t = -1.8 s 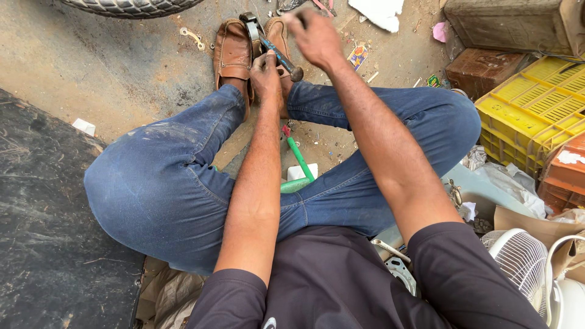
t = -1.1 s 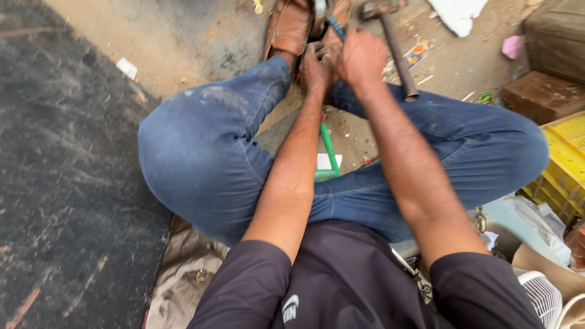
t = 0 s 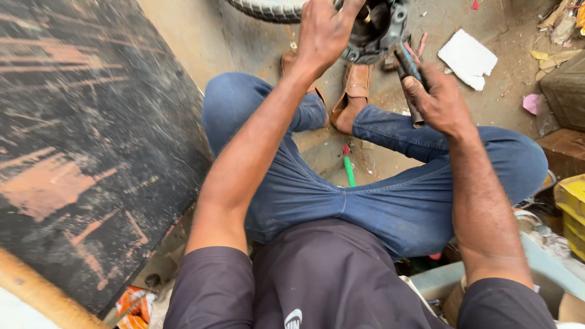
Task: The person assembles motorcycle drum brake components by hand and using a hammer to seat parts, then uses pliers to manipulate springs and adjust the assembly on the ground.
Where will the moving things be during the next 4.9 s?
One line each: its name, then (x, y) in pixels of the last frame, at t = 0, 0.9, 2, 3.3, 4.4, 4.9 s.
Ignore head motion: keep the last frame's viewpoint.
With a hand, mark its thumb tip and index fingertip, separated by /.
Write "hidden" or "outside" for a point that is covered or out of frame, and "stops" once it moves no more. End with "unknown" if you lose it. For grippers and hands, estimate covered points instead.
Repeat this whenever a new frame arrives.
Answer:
steel chisel with blue paint: (410, 67) (400, 65) (389, 70) (382, 83) stops
round metal drum brake plate: (373, 29) (363, 29) (349, 41) (355, 40) (343, 36) (356, 22)
left hand: outside outside/(335, 13) outside/(334, 19) (328, 0)/(322, 31) (313, 2)/(320, 9) (333, 3)/outside
right hand: (407, 80)/(412, 82) (397, 72)/(405, 88) (389, 79)/(400, 94) (382, 93)/(379, 105) (378, 96)/(375, 95) (385, 103)/(375, 102)

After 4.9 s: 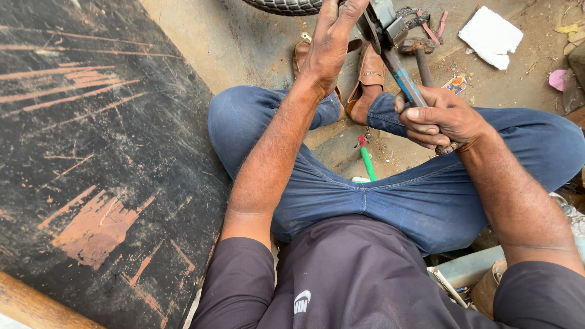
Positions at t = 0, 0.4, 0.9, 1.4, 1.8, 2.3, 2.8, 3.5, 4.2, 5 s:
steel chisel with blue paint: (409, 89) (412, 95) (413, 98) (416, 100) (403, 102) (415, 81) (424, 67) (433, 55) (448, 53) (465, 51)
round metal drum brake plate: (378, 22) (377, 26) (378, 31) (375, 35) (370, 37) (390, 43) hidden hidden hidden hidden
left hand: (352, 7)/outside (354, 10)/outside (361, 14)/outside (355, 11)/(355, 10) (348, 16)/outside (356, 20)/(339, 5) outside outside (450, 27)/outside (456, 27)/(443, 2)
right hand: (411, 112)/(399, 109) (411, 115)/(402, 114) (412, 116)/(400, 116) (420, 117)/(396, 116) (401, 129)/(386, 120) (412, 96)/(417, 112) (464, 53)/(469, 60) (433, 57)/(427, 61) (438, 64)/(445, 65) (434, 58)/(432, 71)

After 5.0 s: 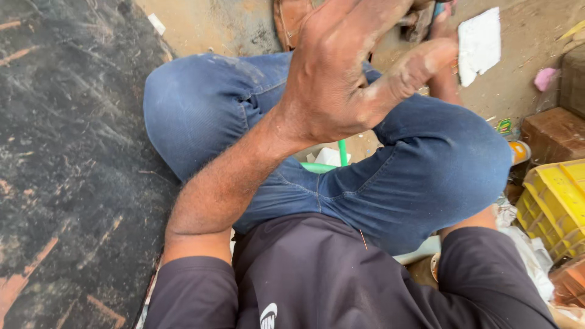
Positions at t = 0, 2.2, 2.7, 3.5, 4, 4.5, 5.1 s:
steel chisel with blue paint: (440, 11) (412, 16) (412, 26) (415, 57) (409, 72) (401, 73) (432, 42)
round metal drum brake plate: hidden hidden hidden (344, 43) (349, 58) (345, 67) (367, 42)
right hand: (403, 17)/(399, 34) (413, 13)/(409, 35) outside/(483, 20) (435, 82)/(456, 75) (429, 95)/(441, 85) (419, 101)/(436, 86) (443, 82)/(460, 52)

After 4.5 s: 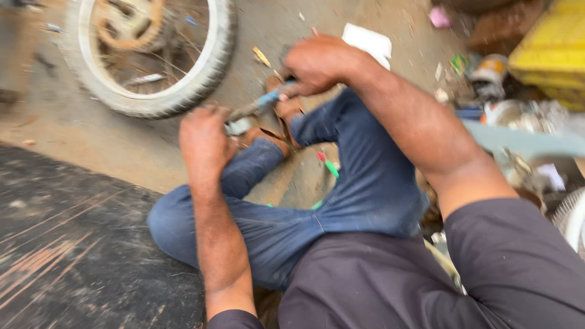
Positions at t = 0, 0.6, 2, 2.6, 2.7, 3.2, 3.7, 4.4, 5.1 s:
steel chisel with blue paint: (268, 100) (255, 80) (251, 78) (242, 71) (237, 67) (216, 46) (219, 74) (223, 80) (221, 64)
round metal drum brake plate: (238, 122) (219, 109) (226, 106) (215, 91) (206, 87) (146, 65) (152, 107) (162, 102) (186, 93)
left hand: (238, 133)/(231, 114) (230, 122)/(208, 94) (242, 117)/(214, 97) (226, 106)/(200, 86) (215, 96)/(180, 75) (122, 110)/(134, 54) (91, 136)/(125, 70) (121, 119)/(134, 73) (150, 89)/(167, 48)
right hand: (287, 102)/(298, 86) (276, 87)/(280, 68) (264, 89)/(269, 70) (258, 77)/(264, 57) (254, 76)/(263, 55) (229, 63)/(239, 52) (226, 91)/(234, 70) (225, 95)/(242, 76) (227, 76)/(240, 58)

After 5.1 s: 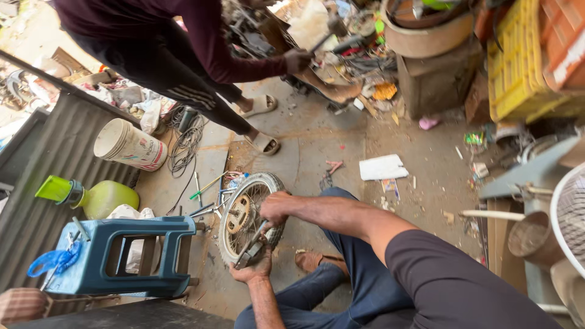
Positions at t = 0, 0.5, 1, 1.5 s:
steel chisel with blue paint: (261, 230) (260, 225) (261, 233) (262, 215)
round metal drum brake plate: (250, 254) (249, 253) (251, 260) (246, 234)
left hand: (229, 258)/(237, 234) (231, 267)/(245, 238) (232, 268)/(247, 240) (217, 285)/(234, 264)
right hand: (265, 236)/(274, 222) (262, 232)/(272, 217) (267, 236)/(279, 224) (264, 223)/(280, 204)

